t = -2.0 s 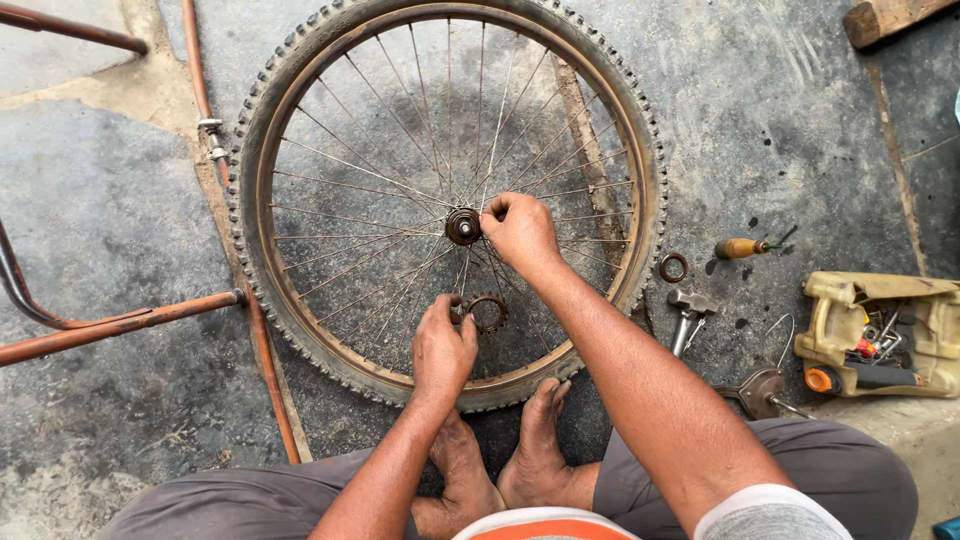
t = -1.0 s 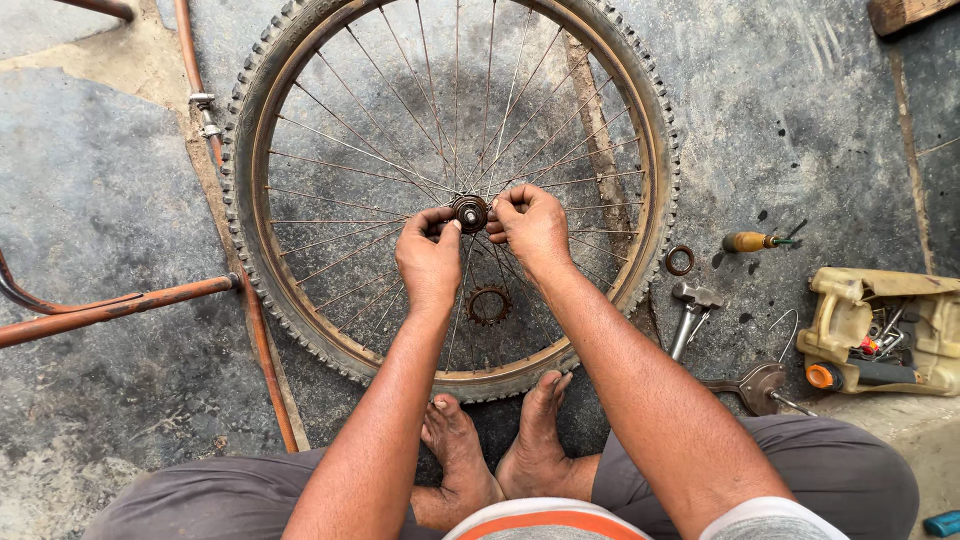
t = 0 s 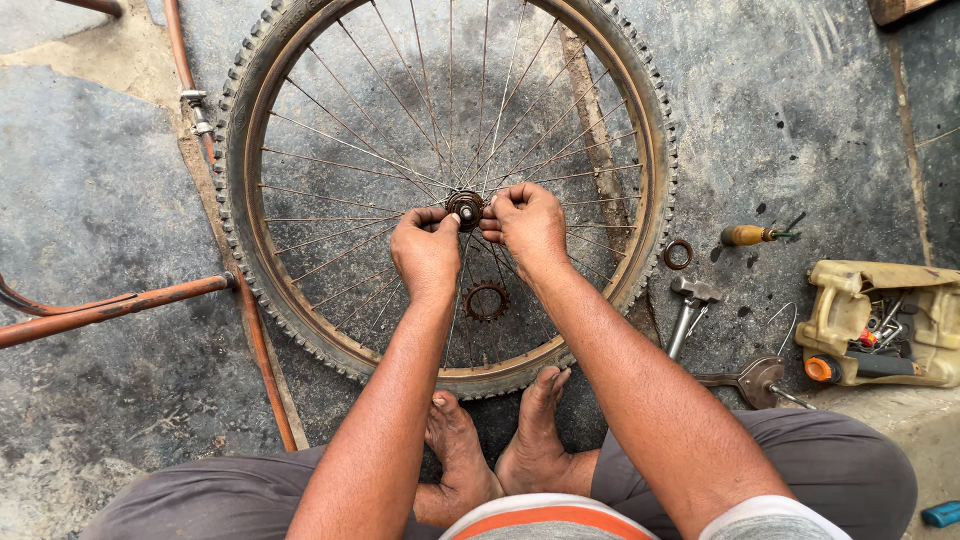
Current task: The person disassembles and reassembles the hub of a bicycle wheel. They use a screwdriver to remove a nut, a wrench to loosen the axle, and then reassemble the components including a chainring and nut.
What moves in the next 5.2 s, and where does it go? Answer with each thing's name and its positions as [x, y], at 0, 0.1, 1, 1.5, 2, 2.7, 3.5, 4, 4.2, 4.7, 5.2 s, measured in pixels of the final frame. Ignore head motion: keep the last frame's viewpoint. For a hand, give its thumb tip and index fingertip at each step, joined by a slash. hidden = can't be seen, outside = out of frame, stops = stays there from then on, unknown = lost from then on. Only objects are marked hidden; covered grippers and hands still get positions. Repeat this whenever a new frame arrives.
left hand: [453, 218]/[443, 218] [454, 217]/[445, 216] [454, 231]/[439, 223] [454, 223]/[448, 222] [447, 268]/[445, 263] [444, 223]/[438, 213] stops
right hand: [499, 198]/[495, 201] [499, 198]/[495, 201] [500, 197]/[498, 200] [499, 196]/[497, 199] [500, 197]/[500, 199] [503, 218]/[494, 209] [505, 217]/[496, 209] [498, 225]/[494, 219] stops

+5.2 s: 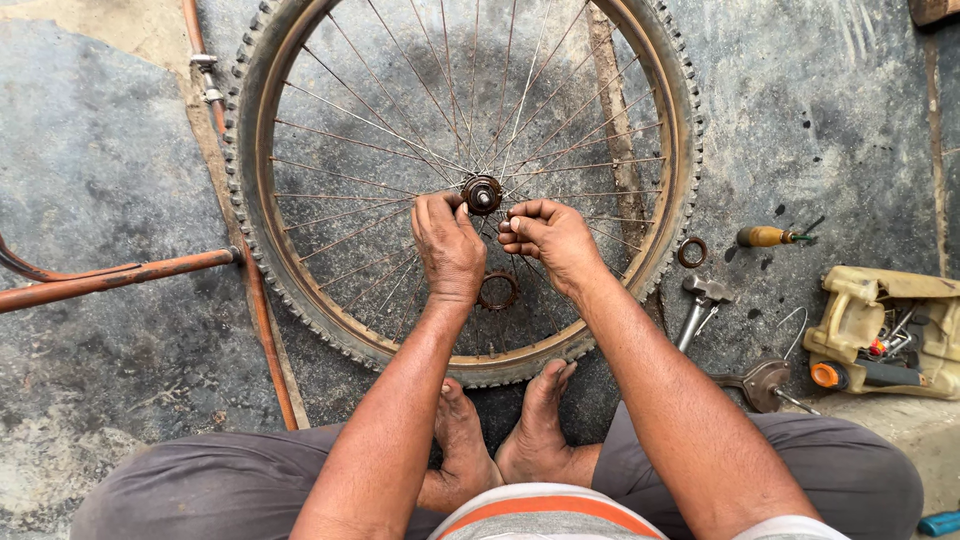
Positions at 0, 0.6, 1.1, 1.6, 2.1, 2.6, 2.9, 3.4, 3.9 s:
left hand: [462, 205]/[455, 202] [458, 206]/[454, 198] [459, 206]/[455, 203] [443, 203]/[438, 203] [457, 211]/[451, 203] [463, 207]/[458, 200] [464, 205]/[458, 197] [442, 226]/[445, 228] [521, 301]/[523, 301]
right hand: [516, 218]/[513, 213] [516, 218]/[511, 212] [516, 219]/[510, 213] [515, 218]/[511, 213] [515, 219]/[511, 213] [514, 217]/[509, 212] [514, 217]/[509, 212] [520, 223]/[515, 216] [564, 309]/[558, 296]

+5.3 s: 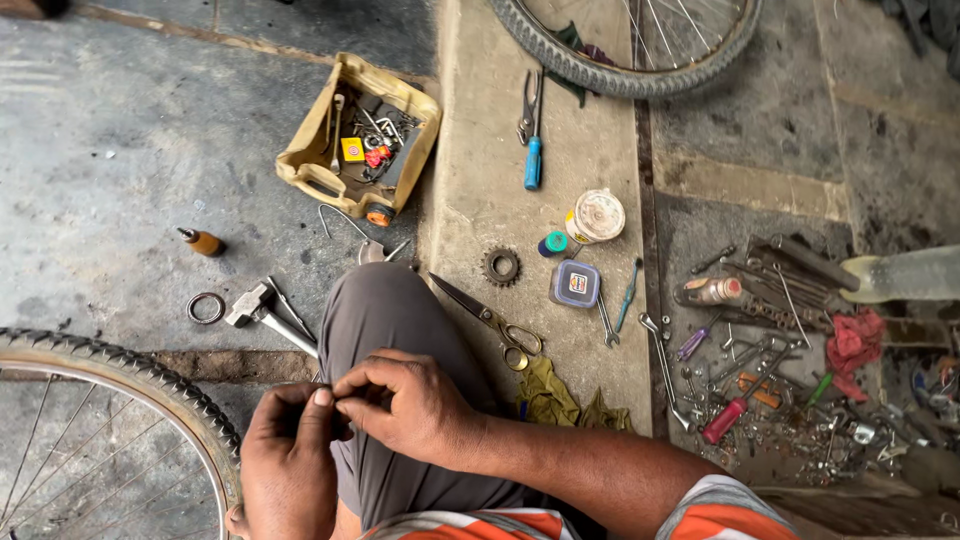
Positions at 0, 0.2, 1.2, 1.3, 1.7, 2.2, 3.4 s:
small blue-lidded plastic box: [576, 283] [576, 283] [576, 283] [576, 283] [562, 292] [556, 313] [540, 313]
left hand: [323, 394]/[327, 396] [353, 376]/[355, 381] [396, 369]/[395, 376] [393, 369]/[391, 375] [369, 367]/[369, 372] [381, 372]/[381, 378] [425, 358]/[427, 361]
right hand: [344, 406]/[344, 394] [373, 387]/[377, 376] [514, 316]/[523, 314] [524, 313]/[533, 311] [554, 330]/[571, 282] [555, 325]/[562, 314] [545, 332]/[547, 308]

